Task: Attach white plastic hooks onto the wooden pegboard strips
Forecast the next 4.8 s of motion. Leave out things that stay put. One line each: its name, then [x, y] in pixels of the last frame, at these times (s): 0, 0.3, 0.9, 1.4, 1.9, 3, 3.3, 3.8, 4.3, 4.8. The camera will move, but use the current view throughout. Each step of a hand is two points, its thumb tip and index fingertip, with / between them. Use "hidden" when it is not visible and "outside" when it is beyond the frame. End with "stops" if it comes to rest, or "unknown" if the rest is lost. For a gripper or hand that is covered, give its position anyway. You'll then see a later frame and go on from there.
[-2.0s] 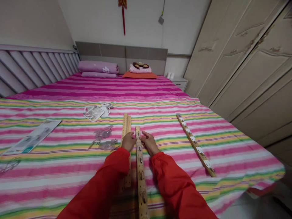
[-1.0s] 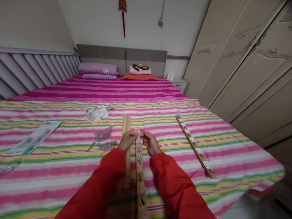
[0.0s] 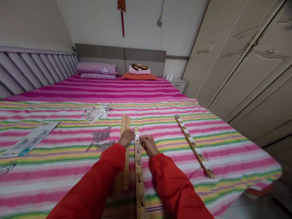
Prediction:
sheet of clear adhesive hooks: [105, 146] [105, 146] [105, 146] [105, 146] [105, 146] [111, 138] [120, 137] [120, 140] [120, 144] [102, 148]
right hand: [140, 137]/[142, 139] [140, 138]/[142, 140] [139, 139]/[141, 138] [138, 139]/[135, 135] unknown

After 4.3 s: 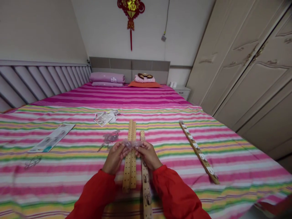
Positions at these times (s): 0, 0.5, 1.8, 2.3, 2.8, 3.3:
sheet of clear adhesive hooks: [129, 145] [113, 148] stops
clear adhesive hook: [137, 145] [140, 145] [141, 140] [144, 137] [144, 139] [144, 132]
left hand: [126, 143]/[125, 143] [116, 145]/[117, 141] [142, 139]/[139, 140] [145, 140]/[143, 140] [144, 138]/[144, 137] [143, 130]/[141, 132]
right hand: [136, 147]/[136, 146] [141, 146]/[142, 145] [145, 139]/[145, 141] [147, 136]/[145, 136] [148, 136]/[142, 135] [146, 132]/[146, 132]

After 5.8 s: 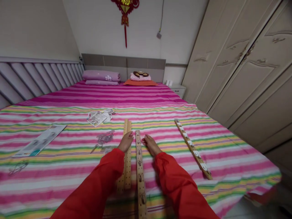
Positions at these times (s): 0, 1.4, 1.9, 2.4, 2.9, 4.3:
wooden pegboard strip with a row of clear hooks: [140, 171] hidden [185, 154] [190, 153] [186, 153] [186, 153]
clear adhesive hook: [138, 142] hidden [178, 127] [181, 130] [175, 130] [175, 130]
clear adhesive hook: [138, 134] hidden [175, 120] [177, 124] [172, 125] [172, 125]
left hand: [134, 136]/[133, 131] [108, 159]/[106, 153] [109, 159]/[107, 153] [109, 160]/[107, 153] [108, 160]/[107, 154] [105, 160]/[104, 156]

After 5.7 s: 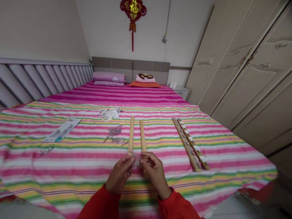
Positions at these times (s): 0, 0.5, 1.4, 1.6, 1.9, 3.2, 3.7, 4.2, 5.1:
wooden pegboard strip: [143, 144] [143, 144] [143, 144] [143, 144] [143, 144] [143, 144] [143, 144] [149, 147] [144, 141]
clear adhesive hook: [135, 160] [143, 164] [143, 164] [145, 166] [147, 170] [146, 167] [147, 169] [148, 170] [146, 161]
left hand: [135, 158]/[134, 160] [143, 167]/[141, 167] [141, 163]/[139, 157] [143, 165]/[141, 159] [147, 170]/[144, 168] [144, 170]/[143, 164] [147, 162]/[145, 163] unknown
right hand: [140, 160]/[141, 154] [147, 161]/[148, 154] [149, 165]/[147, 169] [148, 164]/[148, 170] [147, 161]/[148, 162] [147, 161]/[148, 160] [149, 166]/[148, 174] [149, 167]/[148, 176] [147, 161]/[147, 164]

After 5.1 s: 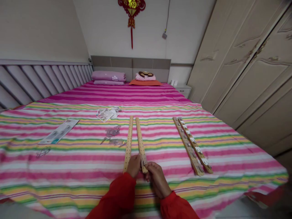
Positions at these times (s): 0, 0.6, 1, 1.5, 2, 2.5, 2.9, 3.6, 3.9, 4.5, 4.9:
clear adhesive hook: hidden hidden [128, 146] [140, 153] [143, 157] [145, 163] [144, 161] [140, 149] [140, 150] stops
left hand: [144, 152]/[143, 161] [121, 147]/[121, 145] [123, 151]/[126, 149] [137, 159]/[136, 159] [142, 163]/[140, 162] [142, 166]/[144, 165] [141, 161]/[142, 166] [141, 148]/[138, 148] [139, 149]/[138, 147] [138, 149]/[139, 146] [140, 150]/[142, 148]
right hand: [145, 164]/[145, 167] [144, 164]/[145, 168] [147, 157]/[147, 159] [151, 152]/[146, 150] [146, 158]/[143, 158] [147, 159]/[143, 154] [147, 156]/[146, 157] [142, 146]/[143, 145] [142, 146]/[143, 146] [142, 147]/[143, 147] [143, 148]/[141, 143]

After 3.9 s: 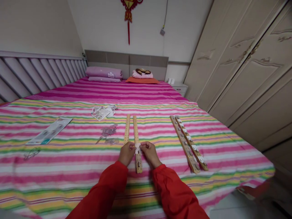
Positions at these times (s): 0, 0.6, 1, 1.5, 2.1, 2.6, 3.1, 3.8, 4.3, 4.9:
sheet of clear adhesive hooks: [112, 141] [112, 141] [112, 141] [112, 141] [112, 141] [112, 141] [110, 143] [111, 149] [113, 147] [134, 151]
left hand: [136, 148]/[136, 146] [135, 148]/[136, 146] [137, 149]/[139, 147] [136, 151]/[139, 151] [135, 152]/[139, 151] [132, 146]/[133, 142] [113, 144]/[114, 144] [112, 150]/[109, 152] [112, 148]/[110, 148] [128, 152]/[132, 153]
right hand: [140, 146]/[141, 145] [140, 147]/[140, 146] [140, 147]/[139, 143] [140, 152]/[135, 146] [139, 151]/[136, 146] [142, 149]/[140, 145] [143, 149]/[142, 146] [144, 148]/[143, 146] [144, 145]/[143, 145] [139, 147]/[139, 151]

